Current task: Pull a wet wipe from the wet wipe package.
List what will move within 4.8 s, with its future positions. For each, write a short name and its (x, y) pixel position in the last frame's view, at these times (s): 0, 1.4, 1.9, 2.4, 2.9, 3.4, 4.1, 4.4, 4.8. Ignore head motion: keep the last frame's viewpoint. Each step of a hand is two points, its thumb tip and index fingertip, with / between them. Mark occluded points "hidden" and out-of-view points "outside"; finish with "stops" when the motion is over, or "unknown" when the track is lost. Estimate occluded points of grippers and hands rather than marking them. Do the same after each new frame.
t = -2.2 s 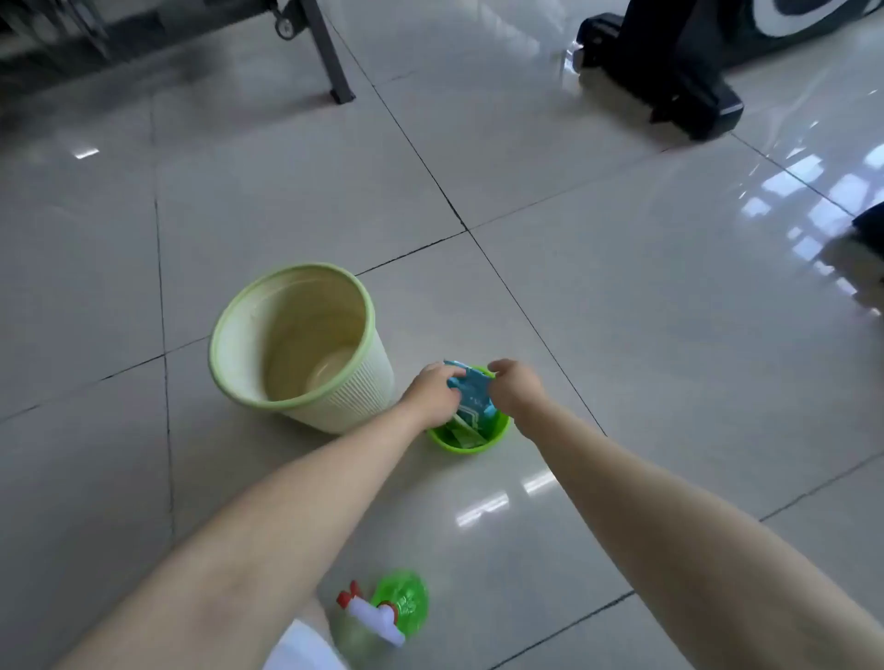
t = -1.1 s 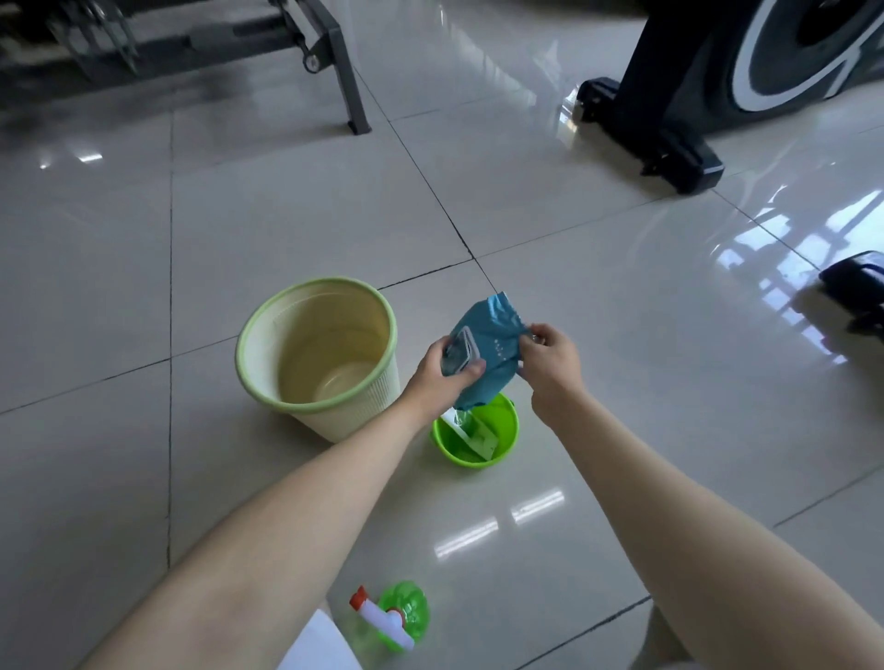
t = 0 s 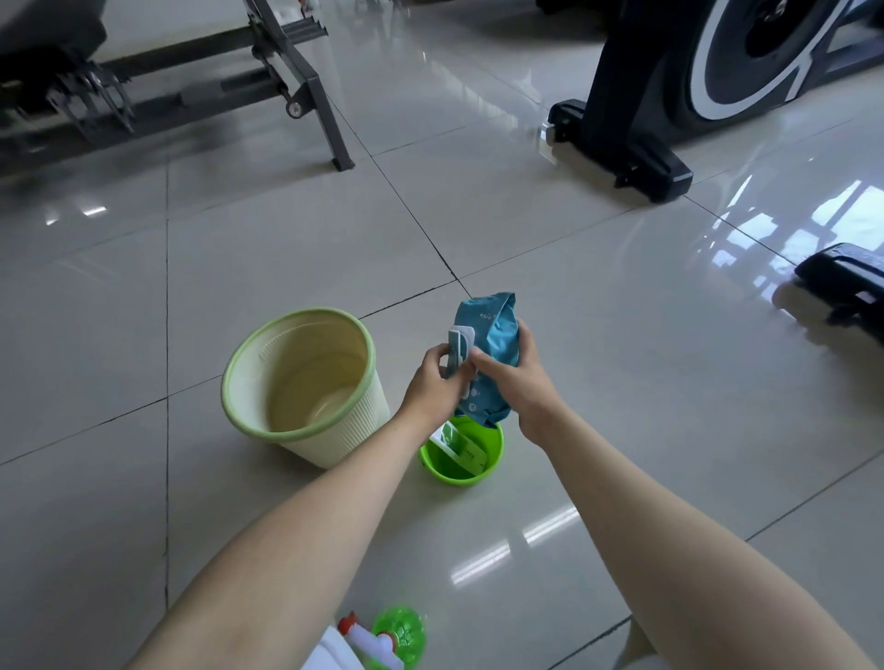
teal wet wipe package: (485, 355) (483, 381) (484, 377) (480, 371) (484, 371) (489, 370) (498, 371) stops
left hand: (476, 353)/(462, 350) (460, 386)/(446, 413) (465, 392)/(463, 403) (454, 377)/(456, 387) (445, 369)/(453, 379) (442, 364)/(454, 377) (422, 347)/(432, 355) (486, 377)/(479, 362) (429, 367)/(443, 352)
right hand: (474, 350)/(497, 322) (486, 382)/(505, 348) (489, 377)/(505, 343) (457, 380)/(497, 339) (467, 383)/(508, 334) (479, 382)/(514, 334) (486, 383)/(521, 339) stops

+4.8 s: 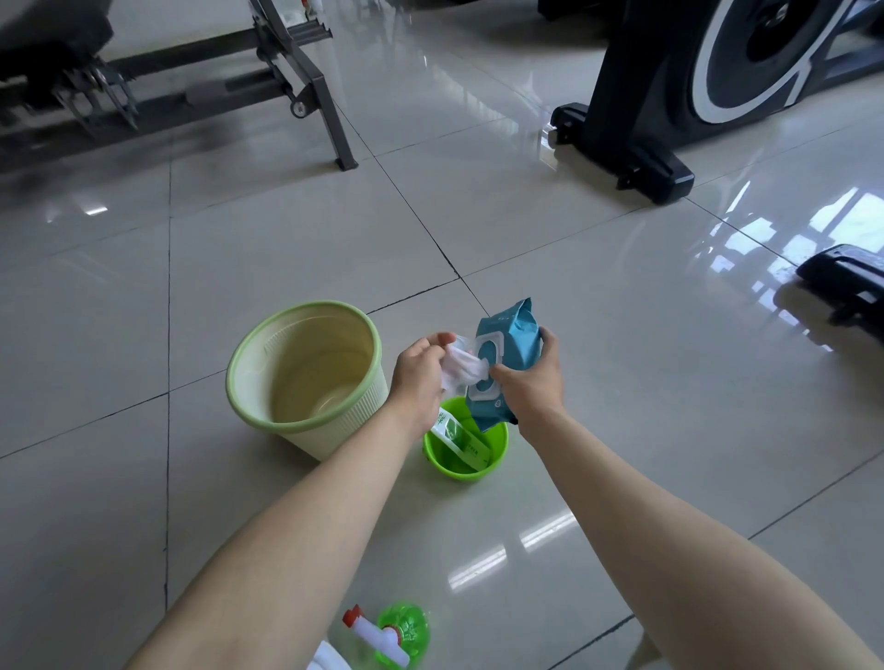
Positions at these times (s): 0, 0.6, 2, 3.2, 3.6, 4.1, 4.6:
teal wet wipe package: (504, 358) (510, 358) (511, 357) (494, 356) (492, 378) (466, 388) (477, 425)
white wet wipe: (463, 365) (476, 372) (444, 394) (467, 366) (450, 376) (449, 415) (487, 377)
left hand: (437, 356)/(451, 340) (473, 371)/(455, 391) (443, 361)/(438, 351) (483, 366)/(485, 366) (458, 381)/(470, 374) (449, 407)/(464, 390) (491, 375)/(494, 350)
right hand: (491, 369)/(531, 324) (499, 371)/(537, 326) (503, 360)/(545, 327) (483, 353)/(509, 336) (489, 383)/(515, 357) (490, 415)/(479, 393) (502, 375)/(489, 375)

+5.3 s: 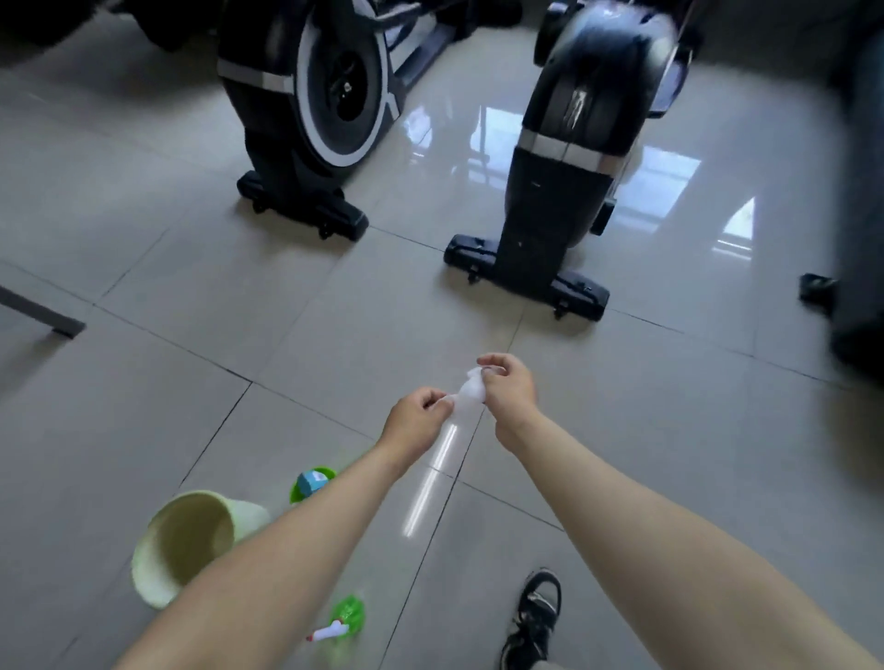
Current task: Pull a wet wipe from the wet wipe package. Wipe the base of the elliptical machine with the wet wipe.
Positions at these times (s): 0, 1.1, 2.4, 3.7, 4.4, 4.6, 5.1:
white wet wipe: (471, 390) (649, 205) (588, 277) (598, 273) (613, 261) (616, 264) (616, 268)
left hand: (449, 399)/(452, 407) (630, 201)/(642, 204) (578, 275)/(574, 280) (590, 265)/(588, 273) (615, 261)/(606, 252) (608, 256)/(606, 255) (611, 262)/(610, 260)
right hand: (489, 379)/(475, 365) (669, 204)/(661, 191) (605, 277)/(598, 267) (611, 284)/(613, 266) (625, 273)/(621, 260) (631, 275)/(628, 259) (621, 278)/(629, 261)

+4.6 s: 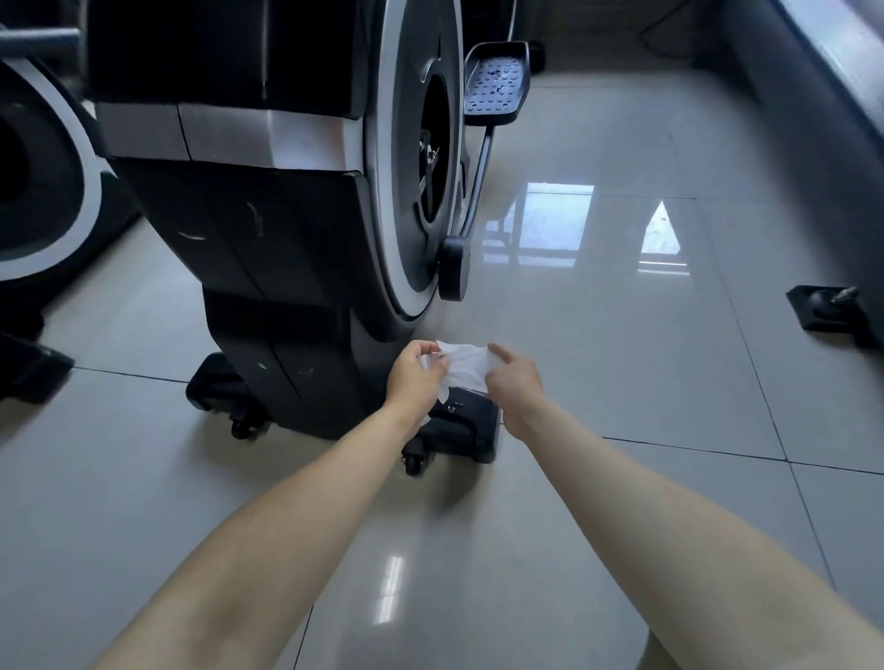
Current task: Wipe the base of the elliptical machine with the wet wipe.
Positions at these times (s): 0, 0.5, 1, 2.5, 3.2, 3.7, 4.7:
left hand: (443, 355)/(438, 353) (451, 366)/(451, 361) (411, 395)/(423, 381) (446, 358)/(449, 373) (442, 386)/(447, 367) (455, 359)/(453, 352) (439, 369)/(447, 375)
right hand: (500, 385)/(490, 348) (484, 393)/(495, 351) (493, 389)/(499, 342) (483, 392)/(488, 341) (489, 381)/(502, 341) (504, 386)/(503, 338) (497, 375)/(488, 344)

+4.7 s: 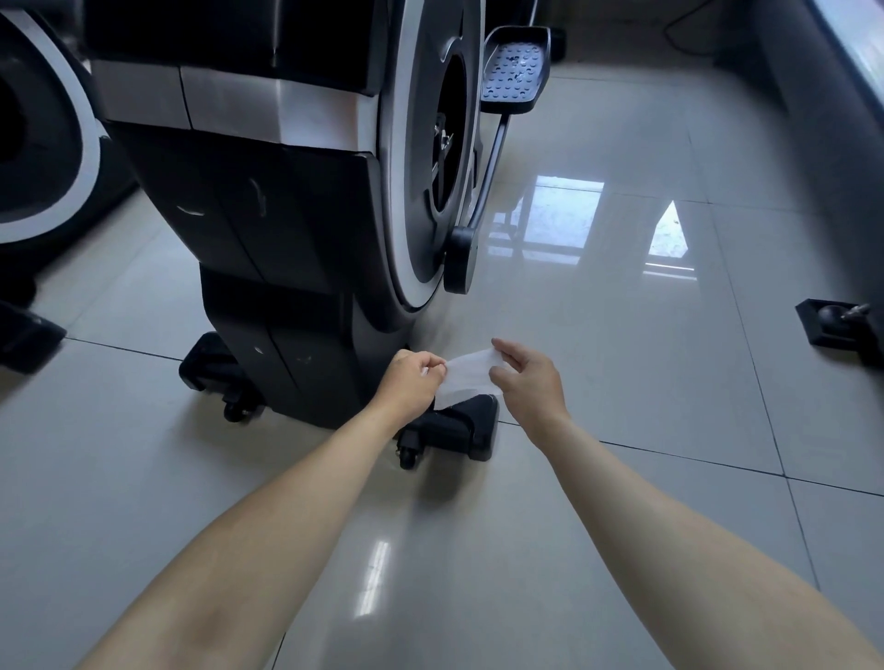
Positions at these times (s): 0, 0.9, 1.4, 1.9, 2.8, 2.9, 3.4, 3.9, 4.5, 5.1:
white wet wipe: (467, 377) (467, 387) (450, 377) (477, 397) (470, 392) (483, 393) (488, 399) (476, 412) (484, 397) (456, 425)
left hand: (441, 364)/(448, 370) (446, 376)/(439, 380) (459, 375)/(451, 371) (410, 434)/(424, 400) (409, 437)/(423, 395) (409, 438)/(423, 395) (414, 443)/(427, 397) (413, 446)/(429, 399) (419, 448)/(442, 399) (417, 450)/(437, 404)
right hand: (499, 375)/(493, 342) (497, 372)/(490, 370) (444, 372)/(446, 367) (483, 426)/(467, 410) (461, 415)/(458, 393) (469, 413)/(473, 391) (477, 429)/(473, 399) (473, 441)/(465, 416) (476, 418)/(472, 401) (458, 462)/(445, 424)

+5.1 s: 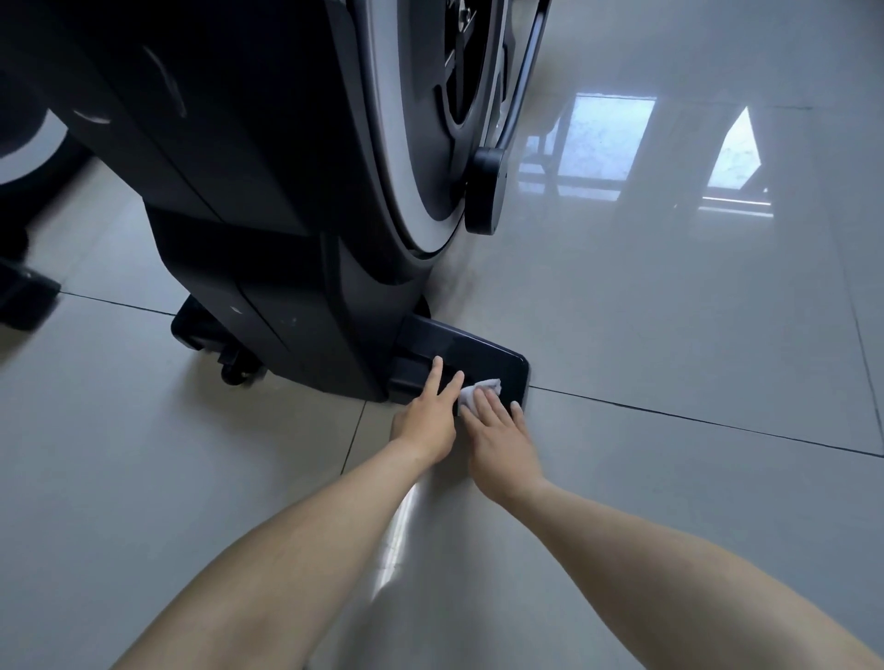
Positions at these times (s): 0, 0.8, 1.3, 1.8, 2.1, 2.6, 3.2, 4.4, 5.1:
white wet wipe: (479, 394) (516, 357) (518, 393) (450, 378) (424, 377) (399, 372) (423, 335) (406, 338) (479, 328)
left hand: (433, 422)/(457, 369) (447, 432)/(479, 380) (452, 436)/(480, 382) (403, 421)/(411, 381) (384, 434)/(392, 385) (372, 432)/(380, 394) (407, 415)/(404, 360) (399, 400)/(413, 355) (410, 402)/(424, 354)
right hand: (481, 437)/(466, 392) (501, 382)/(495, 365) (516, 432)/(502, 395) (453, 426)/(435, 379) (435, 425)/(411, 386) (414, 417)/(386, 385) (424, 372)/(413, 341) (425, 378)/(397, 343) (466, 373)/(464, 331)

